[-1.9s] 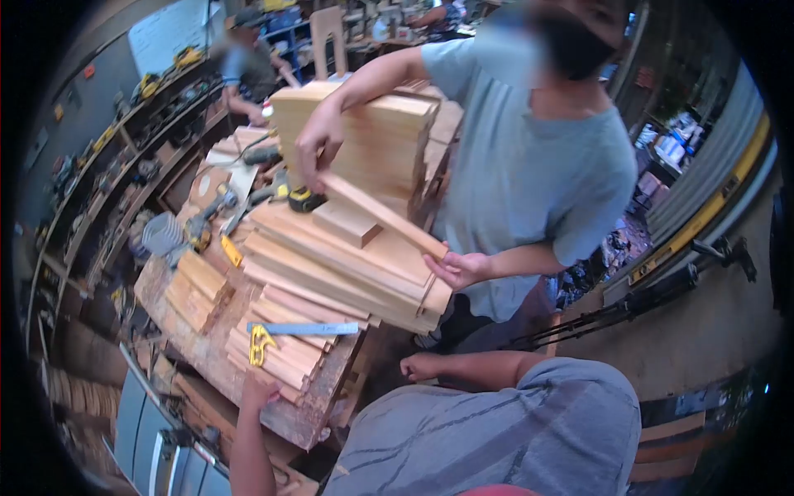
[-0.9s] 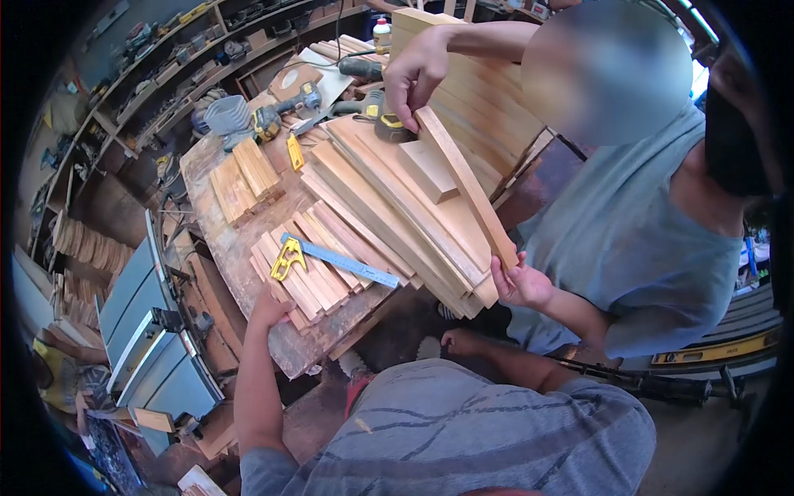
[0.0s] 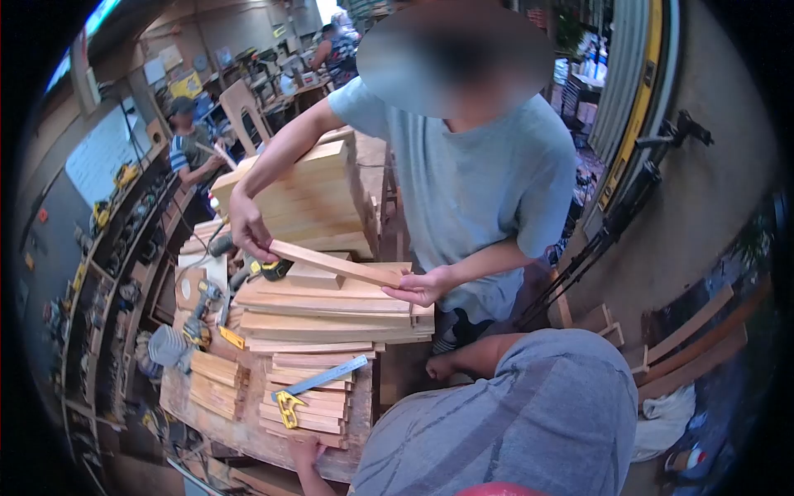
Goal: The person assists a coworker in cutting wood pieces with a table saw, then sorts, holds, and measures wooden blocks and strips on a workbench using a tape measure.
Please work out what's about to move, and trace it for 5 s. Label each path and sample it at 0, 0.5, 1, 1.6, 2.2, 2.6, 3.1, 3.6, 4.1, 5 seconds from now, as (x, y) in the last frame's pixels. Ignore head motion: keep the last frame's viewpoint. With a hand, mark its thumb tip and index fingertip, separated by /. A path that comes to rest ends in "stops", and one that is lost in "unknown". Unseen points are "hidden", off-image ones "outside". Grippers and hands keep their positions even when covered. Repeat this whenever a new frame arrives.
short wooden strip: hidden hidden hidden hidden hidden hidden outside (242, 493) (268, 455) (301, 438)
left hand: (314, 438)/(295, 430) (314, 439)/(296, 431) (316, 430)/(318, 431) (321, 439)/(325, 440) (312, 444)/(305, 439) (307, 462)/(301, 456) (256, 495)/(261, 485) (230, 492)/(238, 487) (264, 451)/(269, 448) (302, 437)/(297, 442)
right hand: (439, 379)/(433, 378) (431, 373)/(425, 373) (359, 431)/(350, 436) outside (412, 392)/(410, 393) (352, 420)/(332, 408) (404, 412)/(394, 407) (427, 398)/(424, 390) (409, 393)/(405, 386) (415, 390)/(407, 386)

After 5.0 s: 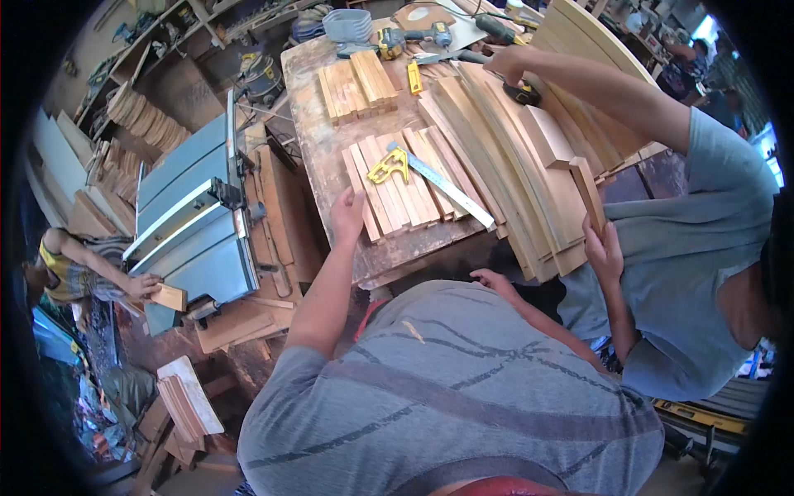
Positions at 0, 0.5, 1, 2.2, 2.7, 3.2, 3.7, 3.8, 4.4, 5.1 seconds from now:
left hand: (362, 195)/(351, 192) (369, 197)/(350, 186) (373, 196)/(361, 189) (265, 272)/(265, 262) (267, 269)/(264, 265) (263, 260)/(259, 255) (263, 260)/(259, 257) (263, 259)/(259, 256) (254, 226)/(252, 222) (260, 242)/(255, 237)
right hand: (471, 286)/(471, 275) (470, 288)/(469, 279) (474, 292)/(475, 282) (389, 269)/(386, 264) (377, 266)/(383, 263) (354, 265)/(364, 262) (349, 265)/(358, 263) (349, 264)/(357, 263) (323, 233)/(326, 233) (259, 207)/(261, 209)

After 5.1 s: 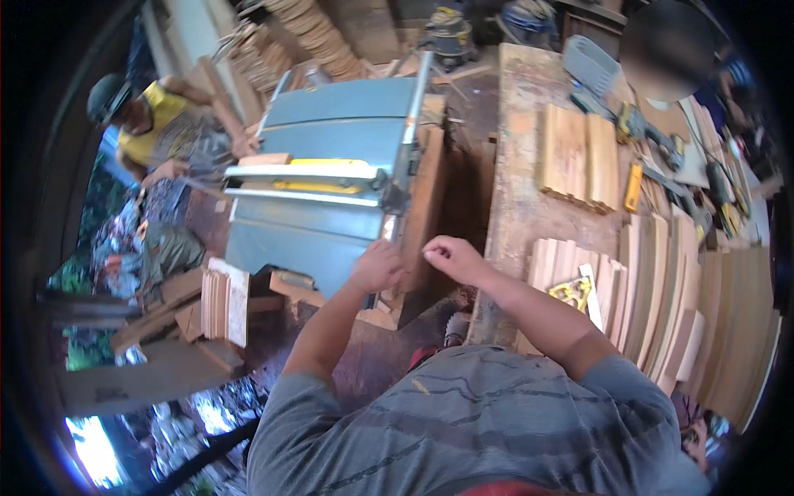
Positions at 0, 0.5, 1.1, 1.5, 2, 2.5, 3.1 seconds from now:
left hand: (402, 273)/(399, 264) (398, 272)/(397, 268) (400, 276)/(398, 268) (403, 314)/(401, 307) (508, 413)/(500, 410) (565, 430)/(568, 433) (480, 403)/(481, 390)
right hand: (427, 255)/(427, 253) (446, 275)/(446, 273) (437, 314)/(439, 313) (473, 369)/(471, 366) (531, 426)/(525, 420) (535, 455)/(525, 451) (524, 409)/(519, 404)

